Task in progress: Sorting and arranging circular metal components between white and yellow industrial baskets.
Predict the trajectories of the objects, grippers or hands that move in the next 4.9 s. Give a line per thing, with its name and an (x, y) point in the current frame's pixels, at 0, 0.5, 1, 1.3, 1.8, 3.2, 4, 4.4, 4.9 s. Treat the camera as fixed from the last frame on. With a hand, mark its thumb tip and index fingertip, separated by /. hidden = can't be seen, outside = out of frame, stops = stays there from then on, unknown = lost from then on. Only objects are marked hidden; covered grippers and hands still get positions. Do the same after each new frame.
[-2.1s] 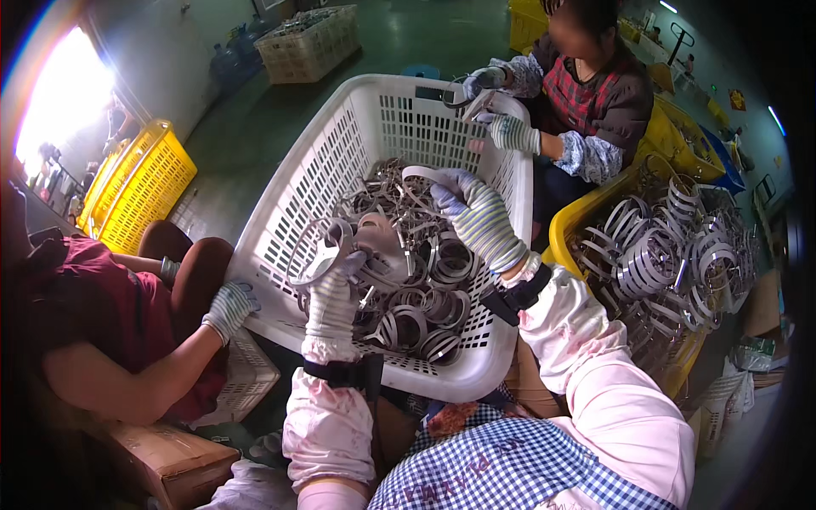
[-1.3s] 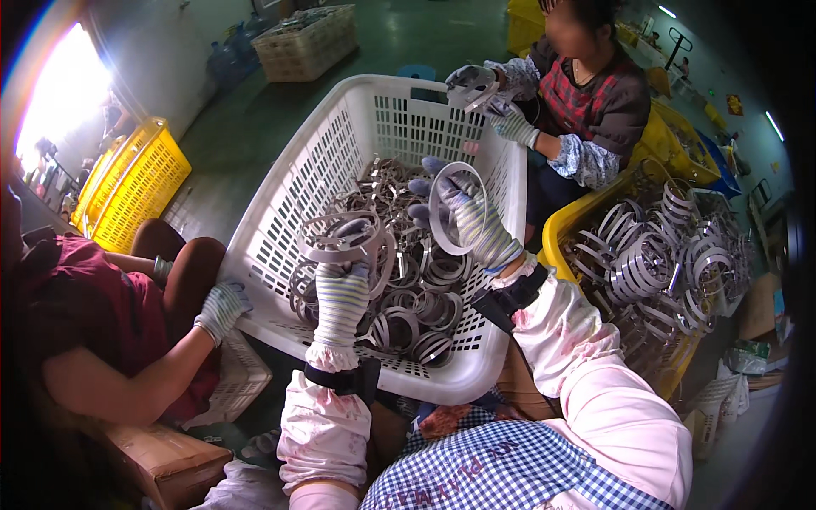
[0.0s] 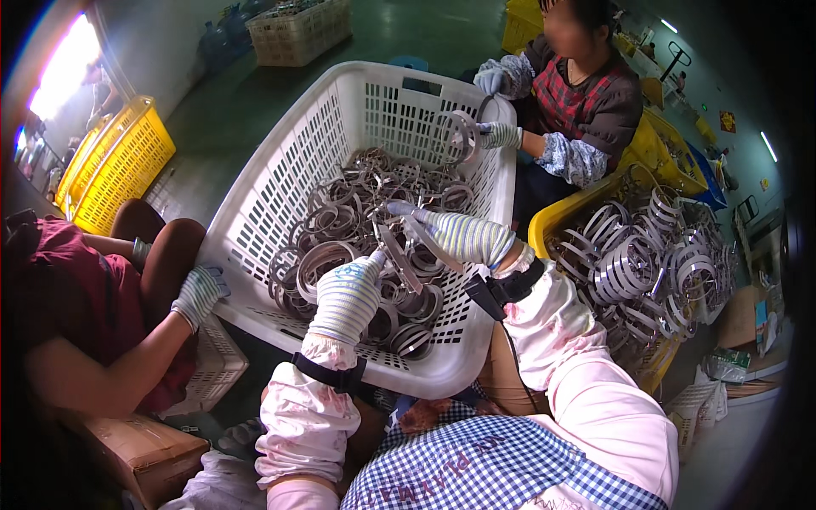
metal ring assembly on a rod: (399, 259) (366, 219) (346, 209) (347, 212) (346, 211) (259, 214) (382, 238) (378, 231) (376, 228)
nested stack of metal rings: (326, 268) (350, 279) (377, 293) (394, 300) (374, 291) (323, 241) (314, 259) (312, 264) hidden
single metal ring: (432, 244) (380, 202) hidden hidden hidden hidden hidden hidden hidden
single metal ring: hidden hidden hidden hidden hidden (354, 257) (419, 203) (410, 201) (392, 207)
left hand: (373, 275)/(377, 260) (366, 258)/(366, 246) (365, 244)/(369, 243) (365, 252)/(370, 245) (365, 246)/(368, 243) (298, 226)/(301, 225) (360, 260)/(368, 235) (357, 260)/(364, 234) (350, 263)/(357, 237)
right hand: (420, 248)/(391, 212) (434, 177)/(420, 166) (375, 244)/(390, 162) (372, 238)/(378, 186) (377, 238)/(375, 188) (369, 250)/(374, 239) (442, 183)/(410, 172) (409, 201)/(402, 207) (405, 196)/(392, 196)

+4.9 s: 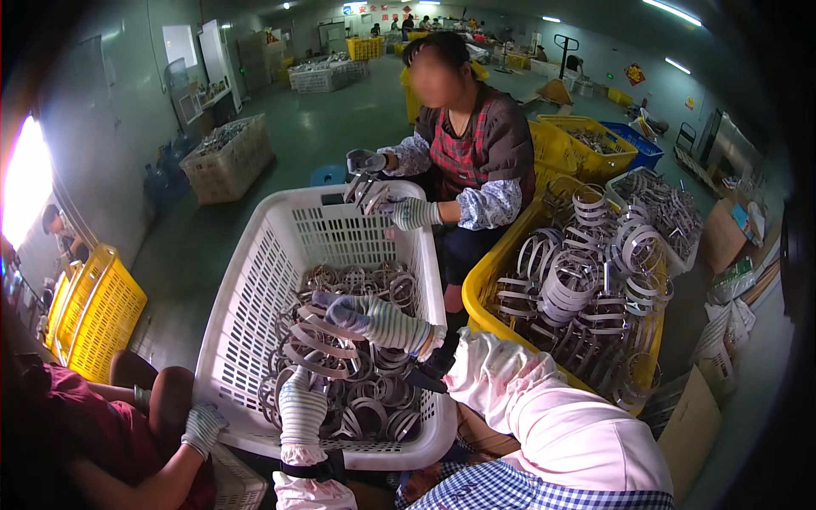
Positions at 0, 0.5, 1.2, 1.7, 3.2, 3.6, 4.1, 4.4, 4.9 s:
metal ring assembly on a rod: (324, 344) (308, 337) (494, 253) (623, 194) (650, 247) hidden hidden hidden hidden
nested stack of metal rings: hidden hidden hidden hidden (322, 397) (308, 375) (289, 405) (276, 389) (266, 389)
left hand: (315, 377)/(314, 355) (325, 376)/(325, 370) (335, 377)/(331, 364) (312, 376)/(317, 375) (309, 384)/(298, 356) (293, 364)/(269, 334) (269, 382)/(248, 361) (257, 375)/(237, 351) (245, 364)/(232, 348)
right hand: (333, 314)/(325, 316) (336, 306)/(332, 302) (539, 238)/(532, 238) (655, 189)/(653, 188) (665, 244)/(669, 242) (623, 178)/(621, 168) (339, 335)/(338, 328) (349, 340)/(351, 333) (333, 406)/(332, 403)

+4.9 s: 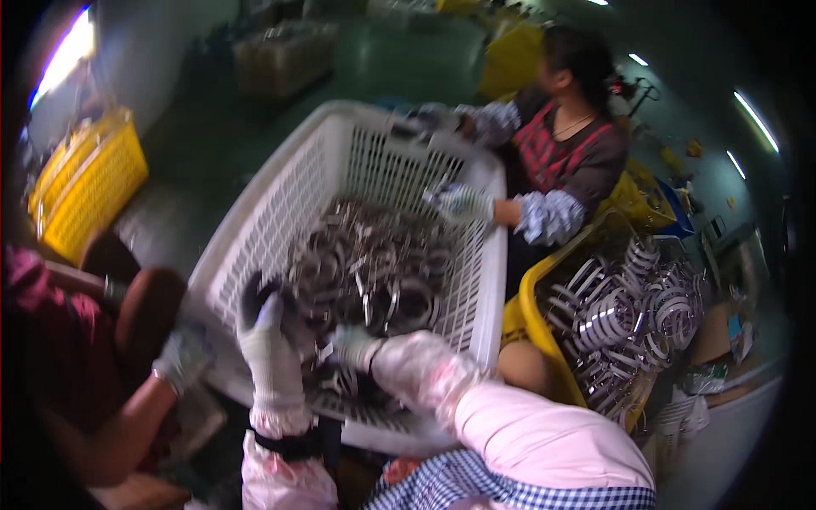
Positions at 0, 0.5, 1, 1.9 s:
nested stack of metal rings: (297, 329) (330, 333) (364, 336) (365, 333)
left hand: (280, 291)/(265, 264) (312, 297)/(311, 285) (334, 310)/(356, 302) (295, 318)/(315, 316)
right hand: (337, 351)/(336, 347) (364, 246)/(363, 248) (363, 323)/(353, 310) (388, 290)/(372, 277)

